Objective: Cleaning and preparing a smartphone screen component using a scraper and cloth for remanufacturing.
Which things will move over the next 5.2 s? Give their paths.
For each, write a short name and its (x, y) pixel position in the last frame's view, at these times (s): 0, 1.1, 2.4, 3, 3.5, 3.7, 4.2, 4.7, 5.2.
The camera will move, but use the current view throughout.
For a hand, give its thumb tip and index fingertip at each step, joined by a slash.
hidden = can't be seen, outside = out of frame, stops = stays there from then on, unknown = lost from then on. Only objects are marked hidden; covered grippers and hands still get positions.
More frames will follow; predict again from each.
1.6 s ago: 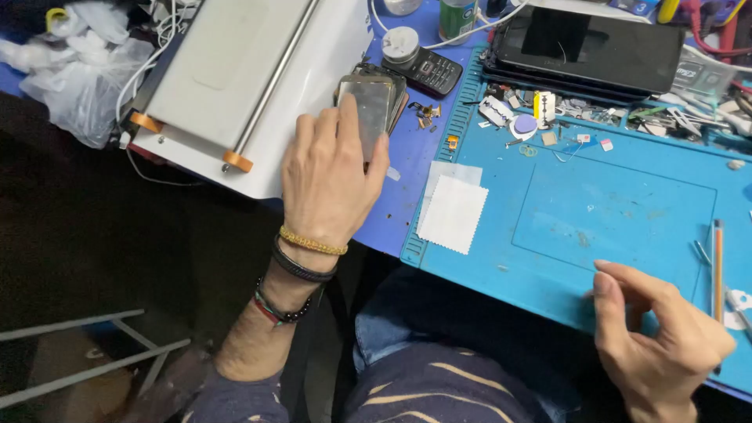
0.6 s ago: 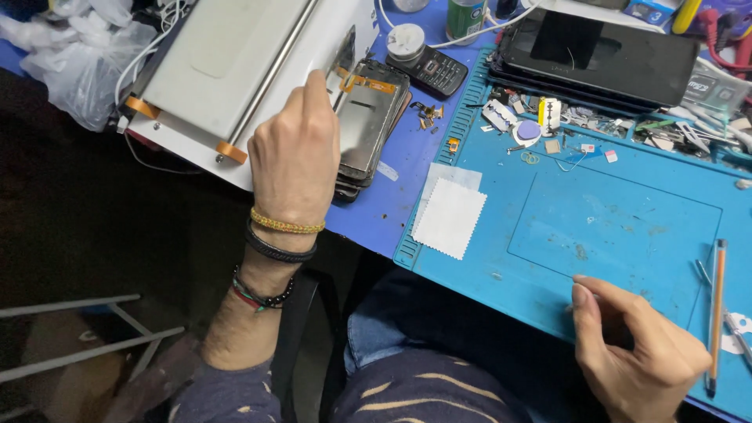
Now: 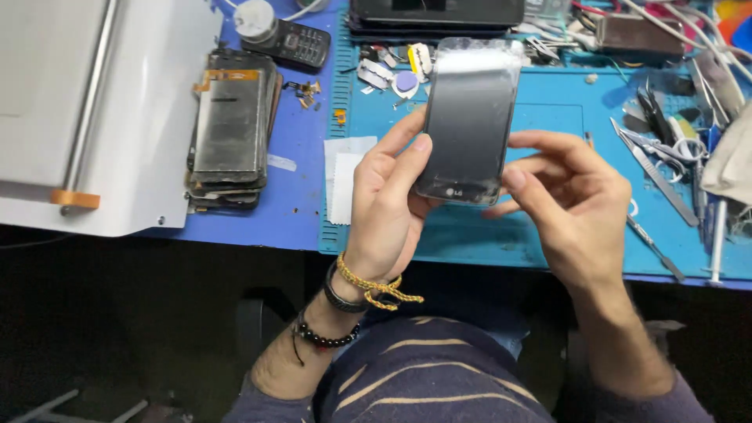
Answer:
LG phone screen with pink stamp on its silver back: (468, 123) (484, 121) (517, 134) (506, 141) stops
shattered black phone screen with orange flex strip: (230, 123) (230, 123) (230, 123) (240, 106) (221, 71) (220, 66) (199, 106) (209, 116) (231, 110)
left hand: (423, 143)/(444, 105) (459, 157)/(456, 112) (289, 140)/(252, 100) (257, 141)/(217, 115) (227, 109)/(188, 46) (241, 103)/(175, 32) (152, 97)/(229, 59) (147, 108)/(252, 93) (158, 94)/(260, 65)
right hand: (512, 172)/(512, 139) (502, 177)/(517, 116) (514, 159)/(519, 129) (500, 167)/(506, 131) (496, 166)/(502, 130) stops

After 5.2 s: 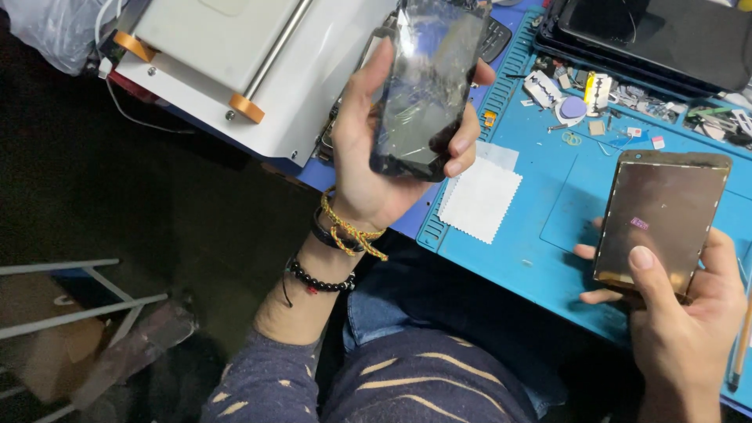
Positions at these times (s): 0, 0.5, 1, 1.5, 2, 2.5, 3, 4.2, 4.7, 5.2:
LG phone screen with pink stamp on its silver back: (660, 226) (654, 226) (656, 223) (693, 206) (699, 207) (695, 213) (688, 213) (703, 175) (705, 177) (700, 174)
shattered black phone screen with orange flex strip: (429, 88) (445, 93) (449, 91) (630, 192) (641, 197) (648, 202) (631, 201) (656, 215) (642, 234) (637, 233)
dark blue Samsung phone screen: (378, 75) (378, 75) (378, 75) (378, 75) (378, 75) (378, 75) (378, 75) (378, 75) (378, 75) (409, 74)
left hand: (367, 42)/(478, 55) (389, 61)/(491, 101) (401, 62)/(480, 105) (659, 244)/(618, 130) (678, 257)/(629, 136) (668, 268)/(628, 137) (654, 268)/(619, 133) (676, 260)/(652, 138) (436, 85)/(393, 22) (414, 107)/(389, 35)
right hand: (638, 249)/(665, 216) (634, 248)/(655, 223) (635, 245)/(657, 219) (640, 269)/(700, 211) (605, 312)/(684, 224) (680, 289)/(668, 240) (650, 265)/(683, 216) (620, 287)/(668, 229) (641, 263)/(680, 220) (641, 262)/(676, 225)

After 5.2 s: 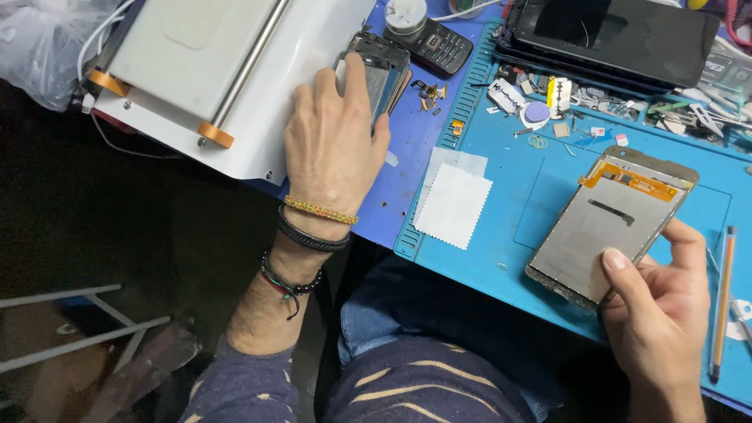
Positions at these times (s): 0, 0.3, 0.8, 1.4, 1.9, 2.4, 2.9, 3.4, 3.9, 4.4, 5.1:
LG phone screen with pink stamp on its silver back: (664, 168) (660, 166) (668, 172) (672, 203) (670, 203) (667, 203) (667, 207) (657, 208) (655, 215) (684, 209) (629, 219)
shattered black phone screen with orange flex strip: (607, 230) (606, 230) (608, 229) (605, 232) (603, 232) (601, 232) (600, 232) (595, 231) (592, 229) (621, 213) (386, 56)
dark blue Samsung phone screen: (370, 92) (369, 89) (362, 46) (406, 87) (418, 101) (396, 107) (378, 97) (363, 58) (379, 86) (370, 95) hidden
left hand: (381, 122)/(347, 56) (383, 119)/(350, 61) (362, 73)/(347, 33) (355, 56)/(417, 49) (375, 75)/(414, 48) (407, 100)/(412, 59) (357, 81)/(373, 34) (365, 86)/(344, 31) (396, 113)/(377, 64) (618, 268)/(595, 163) (404, 103)/(364, 36)
right hand: (615, 259)/(647, 220) (613, 259)/(645, 220) (613, 257)/(643, 235) (615, 259)/(648, 216) (613, 258)/(646, 216) (614, 259)/(643, 224) (616, 260)/(646, 219) (608, 258)/(638, 222) (609, 256)/(637, 214) (658, 294)/(658, 209) (641, 255)/(667, 214)

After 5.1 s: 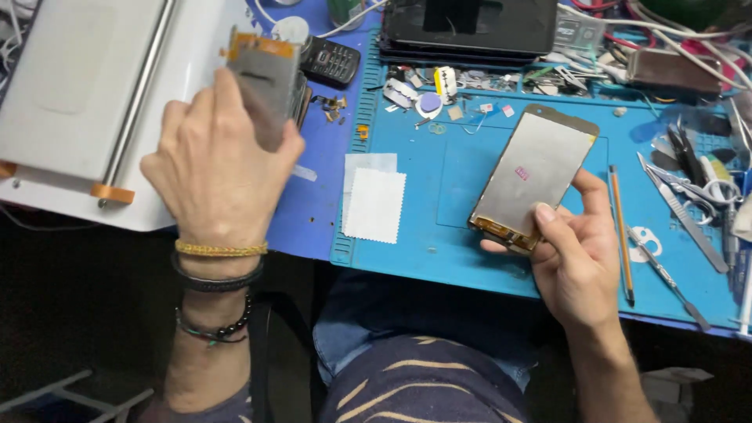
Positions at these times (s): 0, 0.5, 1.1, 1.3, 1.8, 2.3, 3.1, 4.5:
LG phone screen with pink stamp on its silver back: (532, 179) (538, 190) (542, 191) (541, 197) (517, 170) (495, 186) (513, 232) (486, 228)
shattered black phone screen with orange flex strip: (264, 88) (272, 129) stops
grey rag: (744, 217) (744, 217) (744, 217) (744, 217) (744, 217) (744, 217) (744, 217) outside
left hand: (296, 127)/(232, 77) (317, 155)/(262, 85) (498, 202)/(505, 167) (505, 204)/(505, 178) (493, 187)/(487, 172) (477, 224)/(452, 175) (518, 280)/(528, 188) (486, 267)/(473, 191)
right hand: (549, 209)/(563, 165) (571, 210)/(562, 174) (555, 228)/(566, 185) (554, 232)/(563, 186) (610, 208)/(564, 170) (575, 212)/(572, 176) (678, 233)/(692, 223) outside

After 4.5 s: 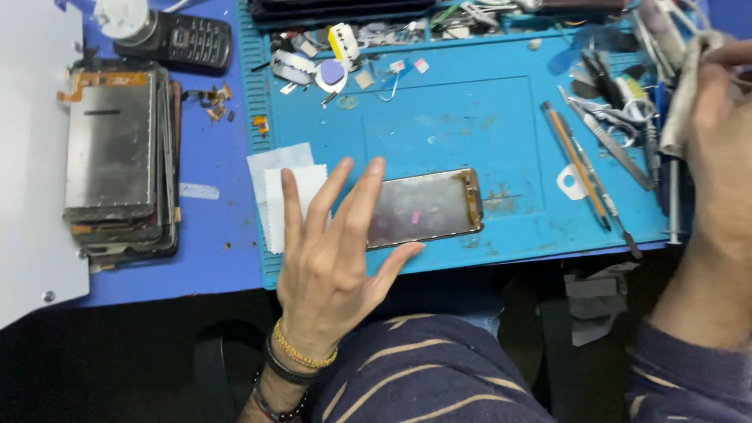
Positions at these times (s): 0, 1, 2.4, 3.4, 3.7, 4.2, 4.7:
grey rag: (687, 100) hidden (412, 340) (443, 287) (459, 278) (478, 315) (509, 295)
left hand: (418, 248)/(375, 171) (388, 252)/(350, 193) (409, 272)/(419, 229) (349, 213)/(384, 187) (416, 284)/(409, 216) (450, 306)/(447, 285) (442, 314)/(438, 298)

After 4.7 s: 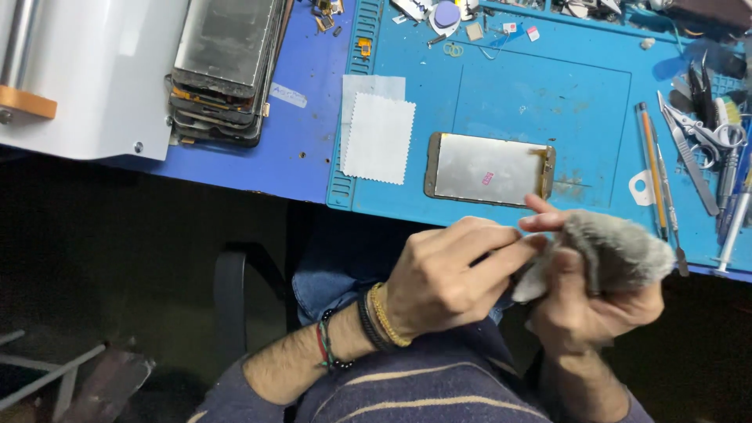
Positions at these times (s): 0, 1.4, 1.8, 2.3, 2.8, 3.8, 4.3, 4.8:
LG phone screen with pink stamp on its silver back: (489, 170) (507, 170) (504, 170) (499, 177) (497, 177) stops
grey rag: (602, 253) (628, 229) (569, 241) (544, 208) (544, 191) (529, 211) (529, 222) (534, 224)
left hand: (506, 269)/(515, 249) (497, 215)/(509, 112) (491, 208)/(509, 116) (488, 216)/(504, 125) (487, 215)/(501, 133) (489, 216)/(500, 125) (485, 217)/(495, 122) (484, 220)/(491, 123)
right hand: (556, 260)/(559, 222) (600, 242)/(606, 223) (555, 271)/(559, 239) (515, 231)/(532, 232) (544, 222)/(554, 225) (543, 228)/(548, 221) (538, 239)/(544, 232) (542, 248)/(548, 240)

